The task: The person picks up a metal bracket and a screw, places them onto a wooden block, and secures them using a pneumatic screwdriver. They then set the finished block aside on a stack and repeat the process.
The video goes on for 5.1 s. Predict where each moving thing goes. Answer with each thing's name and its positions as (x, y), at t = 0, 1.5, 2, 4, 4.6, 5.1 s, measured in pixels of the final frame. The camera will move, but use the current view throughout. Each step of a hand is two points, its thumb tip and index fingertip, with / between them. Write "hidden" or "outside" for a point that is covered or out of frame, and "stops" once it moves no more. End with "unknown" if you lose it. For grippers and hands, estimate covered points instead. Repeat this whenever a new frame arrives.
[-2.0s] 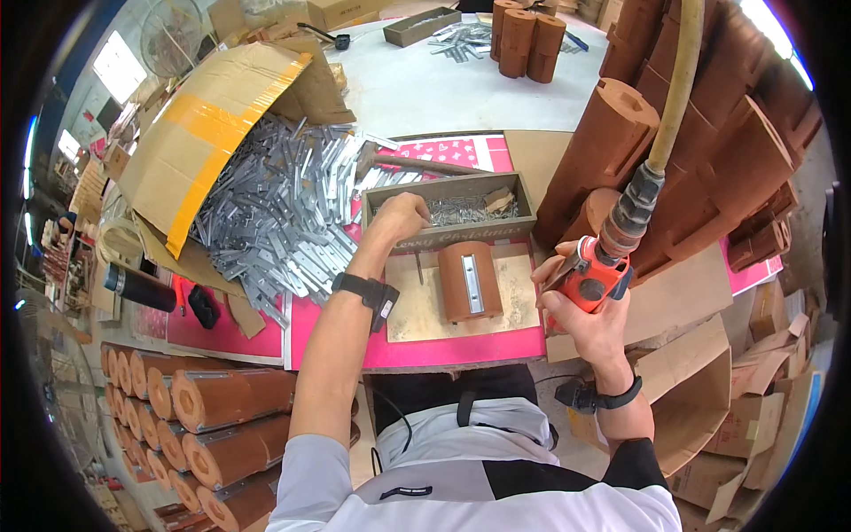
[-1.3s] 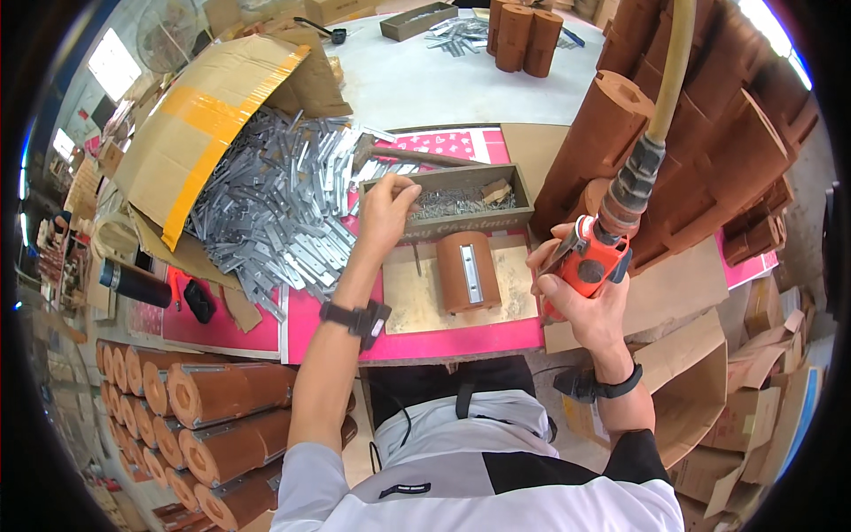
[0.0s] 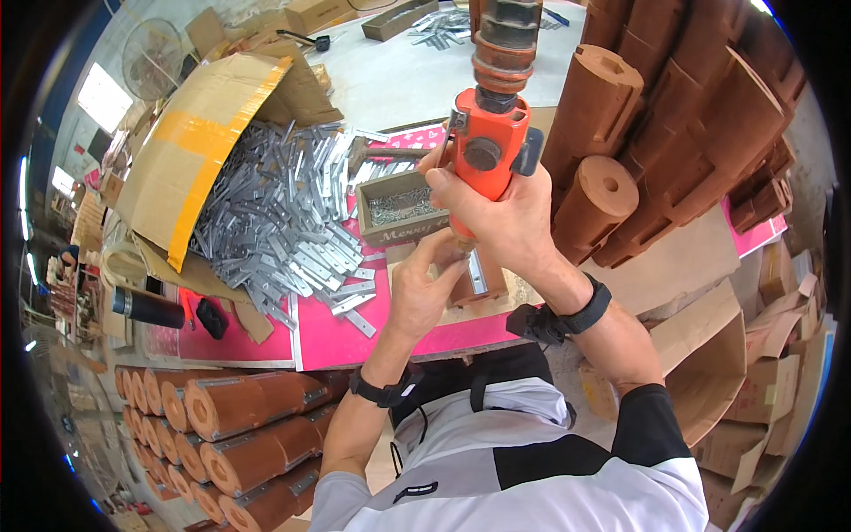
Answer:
orange pneumatic screwdriver: (487, 149) (507, 177) (550, 174) (589, 214) (586, 214) (583, 220)
brown cylindrical wooden block: (479, 274) (458, 250) (466, 261) (462, 263) (432, 197) (427, 215)
flat silver metal bracket: (476, 271) (460, 252) (469, 264) (463, 268) (437, 200) (429, 216)
left hand: (463, 264)/(455, 232) (494, 299)/(460, 212) (420, 208)/(416, 190) (482, 304)/(460, 217) (477, 243)/(430, 151) (471, 253)/(425, 162)
right hand: (433, 176)/(441, 148) (452, 191)/(464, 158) (497, 193)/(511, 146) (536, 232)/(556, 183) (544, 235)/(562, 185) (537, 234)/(554, 188)

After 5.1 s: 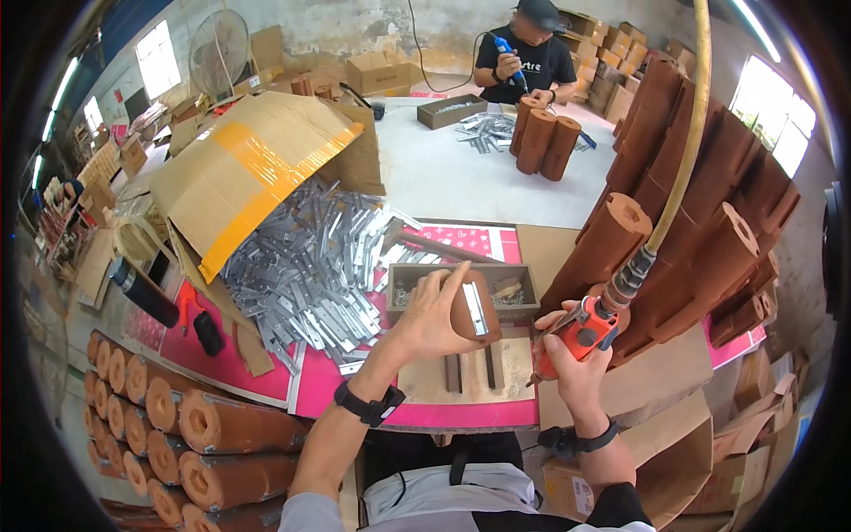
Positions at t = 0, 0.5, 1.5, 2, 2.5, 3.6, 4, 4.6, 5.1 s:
brown cylindrical wooden block: (473, 307) (477, 326) (481, 343) (512, 308) (498, 291) (479, 350) (482, 343) (484, 350) (484, 350)
flat silver metal bracket: (475, 309) (480, 328) (482, 345) (519, 316) (503, 291) (479, 354) (479, 347) (486, 356) (488, 353)
left hand: (482, 344)/(461, 258) (477, 363)/(468, 278) (480, 376)/(469, 297) (498, 335)/(512, 260) (496, 339)/(493, 250) (480, 392)/(474, 316) (491, 384)/(477, 344) (484, 395)/(480, 326) (455, 309)/(452, 279)

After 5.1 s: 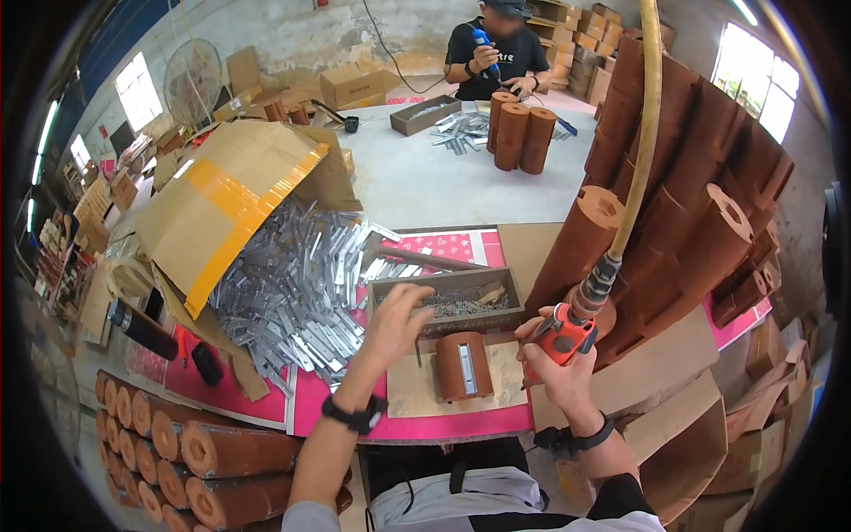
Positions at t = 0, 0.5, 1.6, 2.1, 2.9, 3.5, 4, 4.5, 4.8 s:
orange pneumatic screwdriver: (565, 335) (579, 335) (570, 333) (541, 319) (487, 291) (452, 291) (453, 319) (458, 336) (520, 350)
brown cylindrical wooden block: (463, 366) (463, 366) (463, 366) (459, 369) (368, 354) (366, 350) (354, 280) (359, 295) (396, 341)
flat silver metal bracket: (467, 370) (467, 370) (467, 370) (464, 371) (393, 360) (389, 363) (380, 283) (382, 298) (412, 341)
left hand: (437, 324)/(431, 294) (421, 313)/(423, 306) (418, 311)/(414, 288) (467, 403)/(443, 333) (387, 384)/(380, 292) (373, 382)/(375, 286) (369, 323)/(356, 234) (372, 344)/(353, 258) (409, 380)/(392, 305)
right hand: (525, 347)/(535, 322) (537, 347)/(551, 315) (531, 347)/(547, 309) (507, 334)/(520, 298) (464, 319)/(463, 244) (435, 321)/(414, 252) (426, 359)/(402, 299) (435, 370)/(414, 309) (490, 379)/(477, 323)

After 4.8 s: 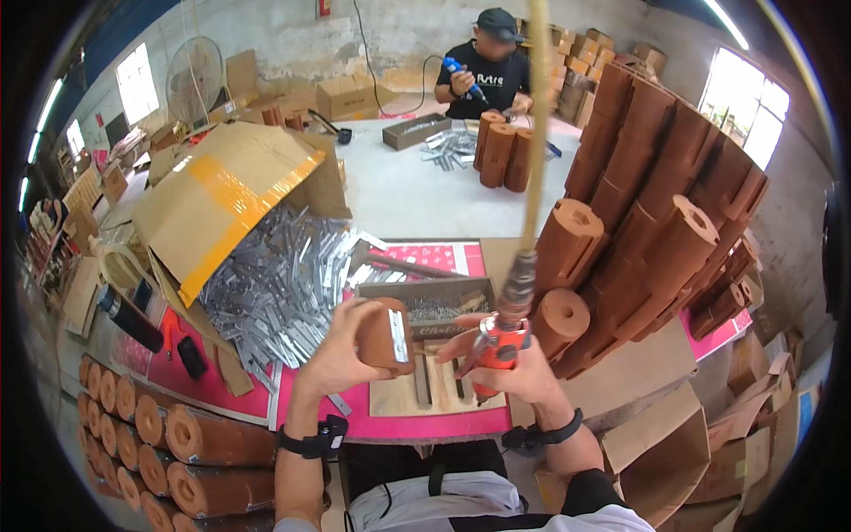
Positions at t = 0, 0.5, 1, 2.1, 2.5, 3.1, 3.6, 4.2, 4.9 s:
orange pneumatic screwdriver: (500, 347) (569, 359) (558, 360) (557, 362) (558, 360) (556, 361) (531, 333) (504, 309) (459, 300)
brown cylindrical wooden block: (384, 335) (441, 364) (443, 369) (447, 363) (446, 365) (446, 365) (446, 365) (446, 365) hidden
flat silver metal bracket: (399, 335) (447, 367) (449, 370) (448, 364) (448, 366) (448, 366) (448, 366) (450, 369) hidden
left hand: (394, 378)/(380, 306) (446, 402)/(430, 338) (449, 408)/(426, 340) (465, 397)/(454, 366) (416, 315)/(412, 302) (416, 316)/(410, 312) (404, 340)/(408, 331) (445, 389)/(444, 361) (440, 380)/(438, 366)
right hand: (471, 374)/(460, 321) (534, 385)/(533, 326) (524, 386)/(522, 330) (523, 387)/(522, 332) (523, 386)/(522, 331) (521, 384)/(522, 333) (491, 352)/(502, 304) (462, 323)/(473, 281) (431, 319)/(446, 293)

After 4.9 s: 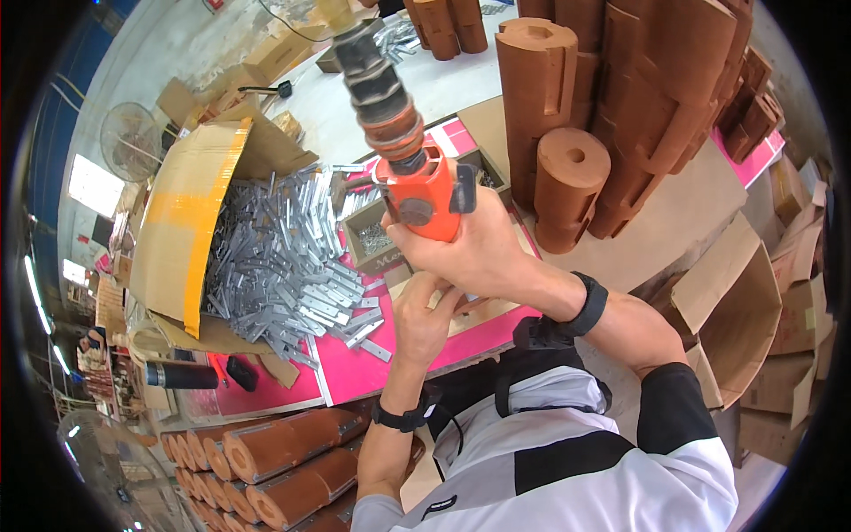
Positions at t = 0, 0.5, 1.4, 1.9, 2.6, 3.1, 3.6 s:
orange pneumatic screwdriver: (420, 194) (420, 207) (458, 234) (453, 197) (437, 180) (436, 189) (448, 211)
left hand: (461, 288)/(453, 273) (459, 289)/(451, 276) (485, 304)/(455, 244) (488, 303)/(447, 238) stops
right hand: (394, 233)/(402, 192) (399, 242)/(402, 185) (420, 259)/(419, 231) (412, 231)/(412, 203) (405, 218)/(409, 196) (404, 227)/(413, 193) (415, 241)/(412, 216)

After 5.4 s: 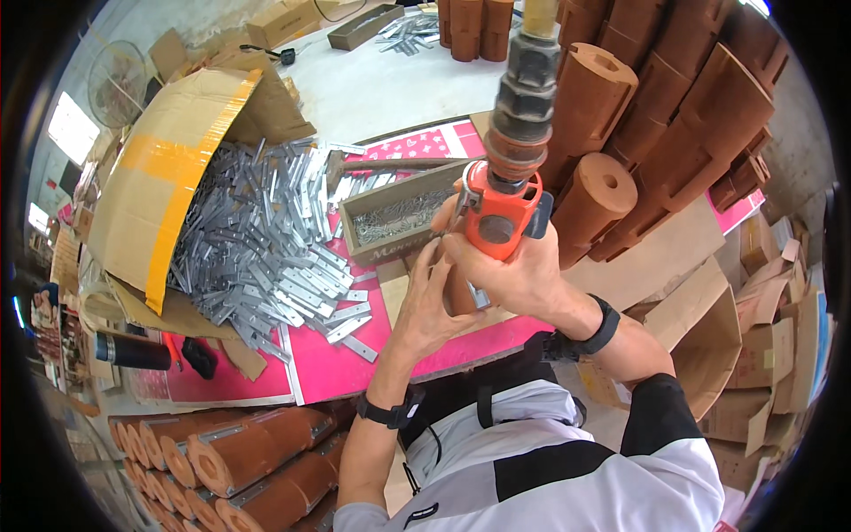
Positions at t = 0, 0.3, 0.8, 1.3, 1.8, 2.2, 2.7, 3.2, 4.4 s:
orange pneumatic screwdriver: (501, 215) (480, 221) (488, 231) (496, 228) (503, 231) (499, 237) (560, 213) (565, 231) (525, 216)
brown cylindrical wooden block: (463, 291) (461, 294) (461, 295) (463, 294) (462, 289) (457, 291) (472, 276) (465, 272) outside
flat silver metal bracket: (479, 295) hidden hidden hidden (482, 298) (476, 296) (463, 280) (487, 270) outside
left hand: (487, 314)/(456, 240) (482, 317)/(457, 247) (486, 315)/(459, 246) (488, 316)/(457, 251) (491, 314)/(451, 232) (486, 312)/(452, 237) (475, 324)/(461, 234) (474, 311)/(457, 241) outside
right hand: (451, 241)/(455, 193) (440, 247)/(441, 217) (446, 256)/(448, 235) (444, 259)/(451, 199) (448, 261)/(456, 205) (449, 264)/(457, 208) (536, 252)/(539, 204) (546, 263)/(543, 207) (512, 214)/(504, 177)

